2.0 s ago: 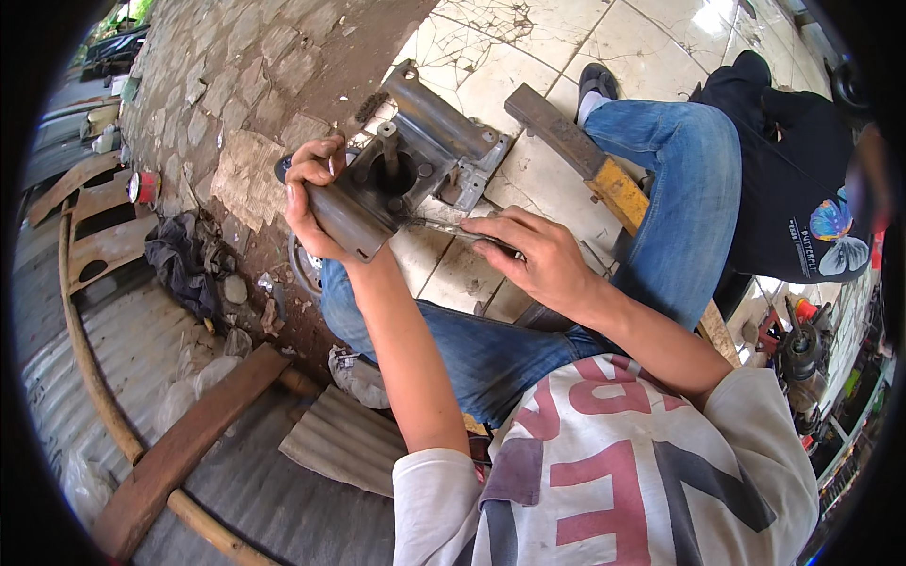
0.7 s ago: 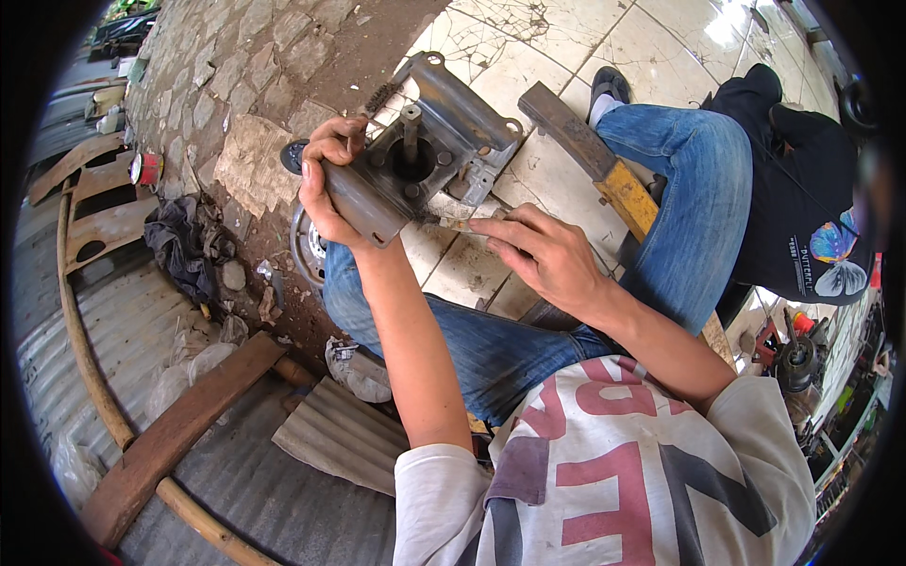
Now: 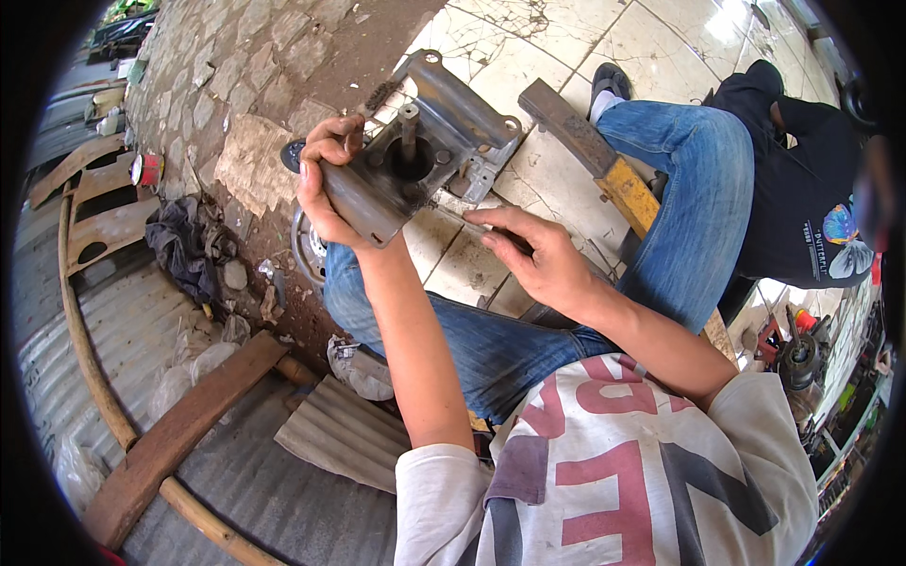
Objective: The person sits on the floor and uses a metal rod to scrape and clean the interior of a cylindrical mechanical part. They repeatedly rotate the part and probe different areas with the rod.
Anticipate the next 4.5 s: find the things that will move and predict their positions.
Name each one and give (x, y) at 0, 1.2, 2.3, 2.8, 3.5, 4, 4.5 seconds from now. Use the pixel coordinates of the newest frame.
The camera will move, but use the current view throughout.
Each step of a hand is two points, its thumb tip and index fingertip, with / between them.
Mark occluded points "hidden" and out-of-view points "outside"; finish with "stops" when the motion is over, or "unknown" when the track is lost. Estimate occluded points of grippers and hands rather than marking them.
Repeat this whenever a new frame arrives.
gray metal bracket with central shaft: (411, 150) (422, 151) (421, 149) (437, 150) (444, 154) (438, 152) (420, 145)
thin metal rod tool: (467, 221) (503, 207) (471, 206) (480, 216) (505, 186) (493, 182) (467, 146)
left hand: (300, 175)/(337, 157) (313, 170)/(353, 153) (312, 170)/(353, 151) (324, 172)/(367, 155) (336, 177)/(377, 157) (326, 182)/(369, 166) (315, 144)/(349, 142)
right hand: (486, 240)/(471, 214) (516, 205)/(490, 190) (514, 243)/(490, 214) (532, 238)/(508, 214) (543, 219)/(520, 198) (535, 206)/(507, 189) (510, 161)/(481, 153)

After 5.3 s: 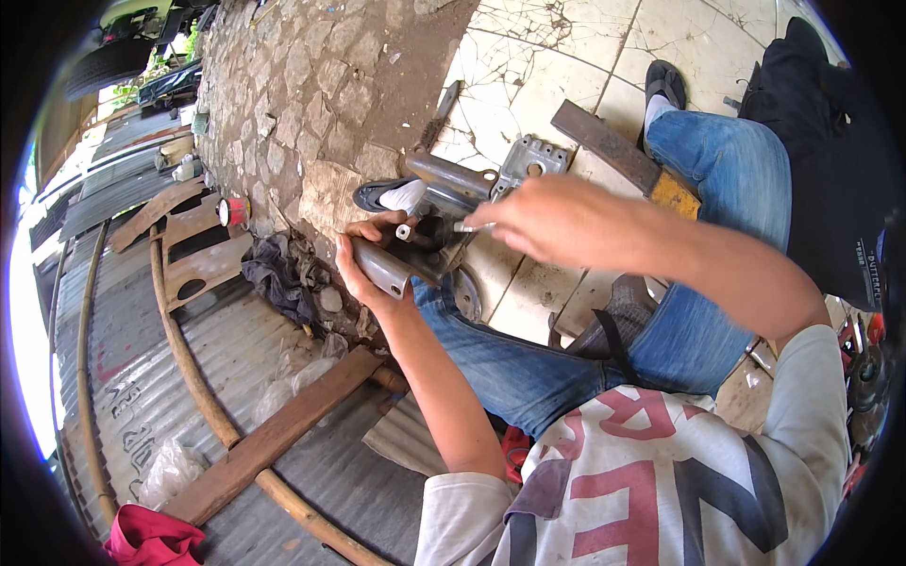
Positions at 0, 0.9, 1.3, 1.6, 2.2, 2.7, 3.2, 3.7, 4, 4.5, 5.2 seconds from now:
thin metal rod tool: (464, 226) (449, 202) stops
right hand: (504, 231)/(481, 221) (498, 212)/(464, 199) (499, 217)/(450, 196) (501, 227)/(461, 196) (487, 213)/(465, 195) (487, 211)/(462, 197) (492, 212)/(473, 198) (497, 225)/(461, 195) (498, 226)/(462, 199) (487, 217)/(473, 198) (490, 221)/(480, 207)

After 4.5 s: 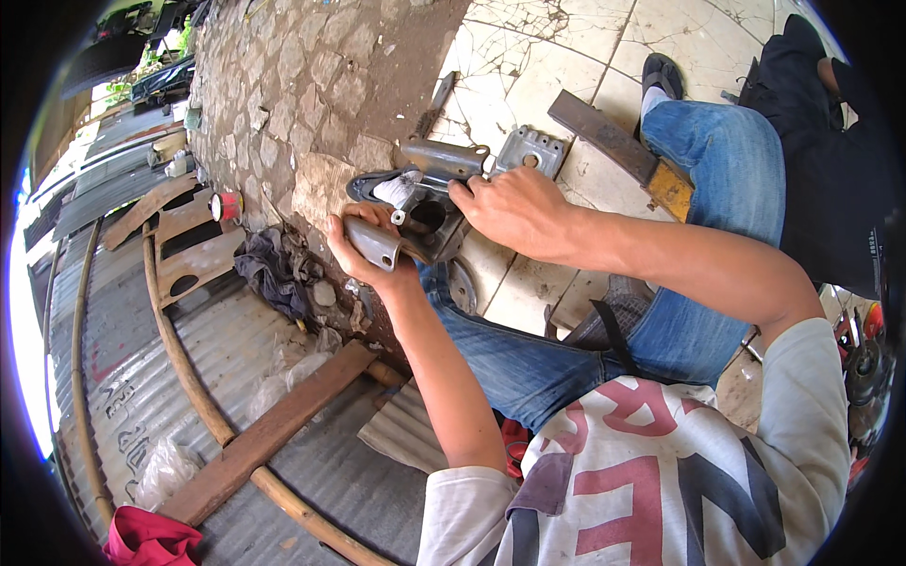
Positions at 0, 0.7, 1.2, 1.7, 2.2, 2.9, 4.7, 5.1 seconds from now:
gray metal bracket with central shaft: (423, 211) (422, 213) (423, 211) (425, 210) (426, 210) (429, 213) (429, 248) (425, 260)
thin metal rod tool: (442, 184) (441, 187) (446, 188) (450, 188) (456, 192) (487, 196) (497, 244) (495, 262)
left hand: (325, 220)/(363, 220) (324, 220)/(363, 220) (325, 220)/(363, 222) (326, 218)/(365, 219) (326, 216)/(364, 216) (330, 219)/(369, 221) (344, 242)/(395, 237) (340, 256)/(385, 257)
right hand: (485, 206)/(471, 186) (488, 209)/(478, 195) (490, 202)/(482, 195) (496, 204)/(478, 190) (479, 209)/(481, 196) (525, 207)/(505, 188) (524, 271)/(495, 236) (521, 289)/(490, 253)

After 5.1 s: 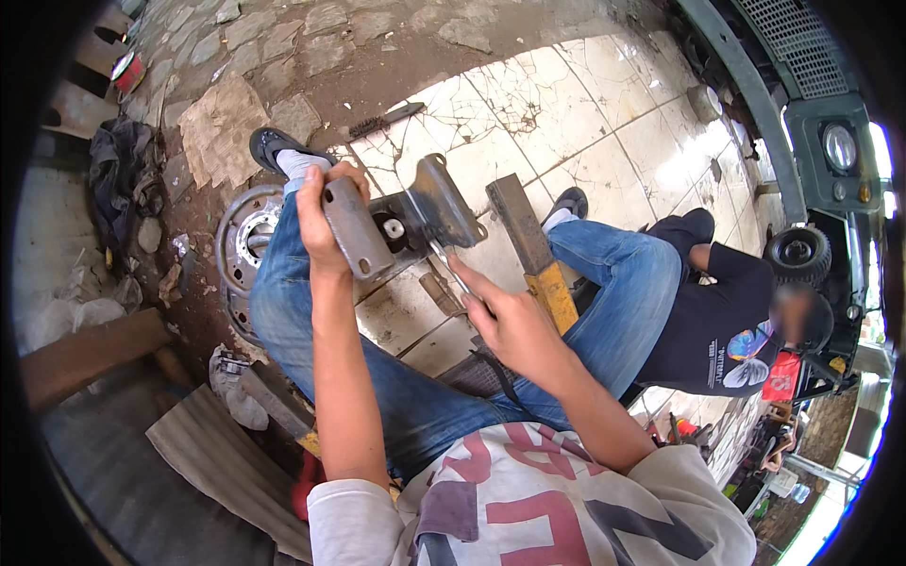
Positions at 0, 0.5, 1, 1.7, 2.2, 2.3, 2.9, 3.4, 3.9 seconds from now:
gray metal bracket with central shaft: (401, 226) (390, 236) (412, 220) (424, 213) (436, 210) (444, 208) (418, 189) (440, 191) (431, 215)
thin metal rod tool: (453, 266) (428, 247) (437, 221) (465, 264) (470, 255) (458, 216) (464, 237) (506, 273) (465, 251)
left hand: (306, 163)/(349, 199) (298, 177)/(343, 212) (328, 150)/(367, 190) (343, 139)/(380, 177) (357, 135)/(395, 175) (361, 134)/(399, 171) (341, 125)/(385, 152) (396, 115)/(430, 137) (383, 128)/(393, 138)
right hand: (466, 302)/(453, 255) (449, 298)/(439, 249) (458, 274)/(450, 229) (478, 299)/(470, 255) (479, 289)/(474, 244) (470, 260)/(465, 218) (478, 266)/(467, 226) (514, 306)/(515, 264) (473, 286)/(469, 242)

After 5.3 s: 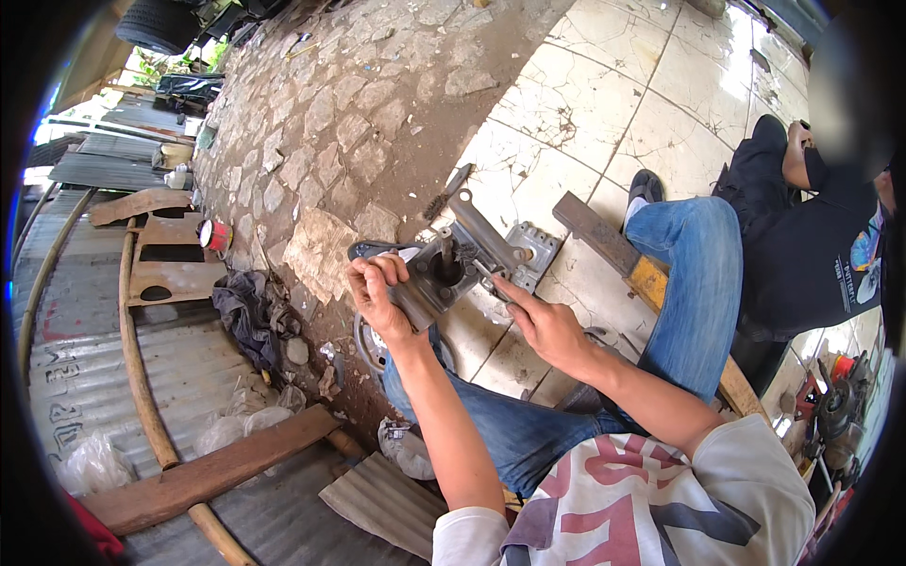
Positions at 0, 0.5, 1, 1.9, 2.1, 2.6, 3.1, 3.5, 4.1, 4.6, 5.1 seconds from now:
gray metal bracket with central shaft: (446, 269) (460, 249) (463, 252) (463, 236) (464, 238) (466, 245) (473, 239) (458, 251) (463, 254) (448, 261) (441, 262)
left hand: (370, 265)/(373, 265) (404, 235)/(393, 217) (389, 241)/(390, 226) (409, 212)/(406, 196) (410, 208)/(413, 203) (406, 197)/(424, 212) (417, 186)/(430, 210) (415, 184)/(429, 210) (407, 193)/(421, 225) (383, 212)/(396, 235) (369, 222)/(390, 244)

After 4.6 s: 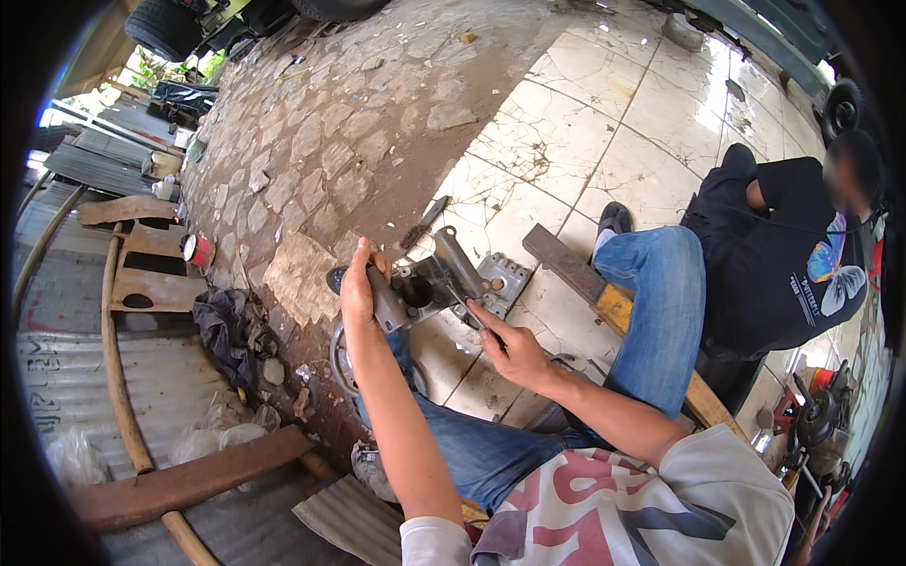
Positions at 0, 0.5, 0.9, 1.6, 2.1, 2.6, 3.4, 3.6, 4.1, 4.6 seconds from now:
gray metal bracket with central shaft: (419, 286) (413, 287) (415, 287) (426, 287) (425, 286) (437, 281) (436, 283) (442, 284) stops
thin metal rod tool: (469, 307) (468, 310) (464, 302) (464, 299) (463, 296) (466, 294) (473, 300) (462, 285) stops
left hand: (361, 238)/(372, 261) (348, 247)/(367, 268) (340, 254)/(364, 275) (376, 253)/(395, 271) (379, 263)/(388, 254) (391, 265)/(398, 233) (390, 260)/(413, 239) (394, 258)/(419, 245) (404, 243)/(423, 244) (402, 243)/(422, 241)
right hand: (483, 335)/(471, 301) (486, 337)/(474, 305) (487, 335)/(471, 302) (486, 333)/(472, 298) (491, 330)/(475, 295) (497, 331)/(477, 298) (505, 332)/(482, 301) (494, 319)/(472, 286) stops

